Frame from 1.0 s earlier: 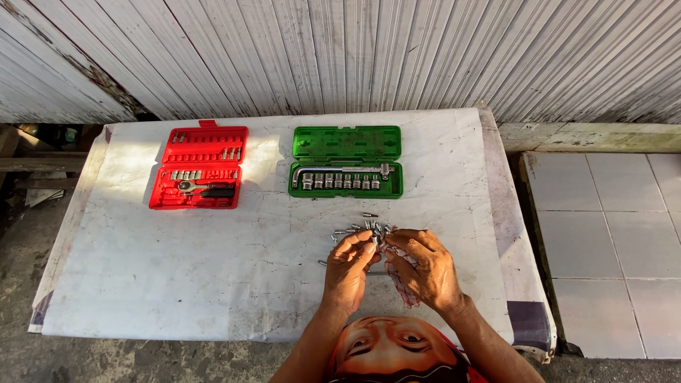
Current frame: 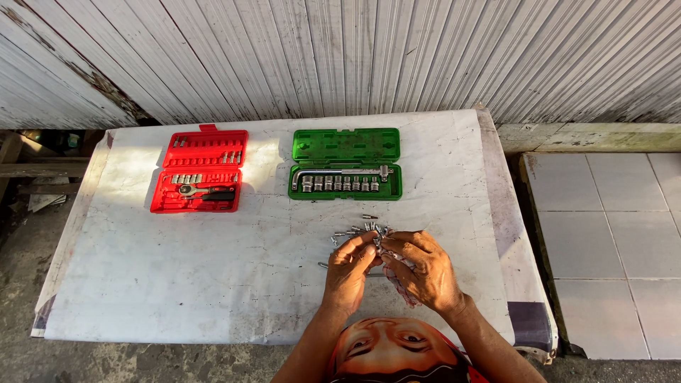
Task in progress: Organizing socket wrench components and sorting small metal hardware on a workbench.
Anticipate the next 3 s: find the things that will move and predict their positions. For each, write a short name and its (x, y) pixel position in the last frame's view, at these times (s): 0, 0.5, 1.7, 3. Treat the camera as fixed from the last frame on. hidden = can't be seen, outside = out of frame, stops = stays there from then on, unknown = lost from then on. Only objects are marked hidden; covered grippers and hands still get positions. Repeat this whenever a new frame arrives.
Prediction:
red and white patterned rag: (401, 283) (401, 282) (399, 281) (387, 276)

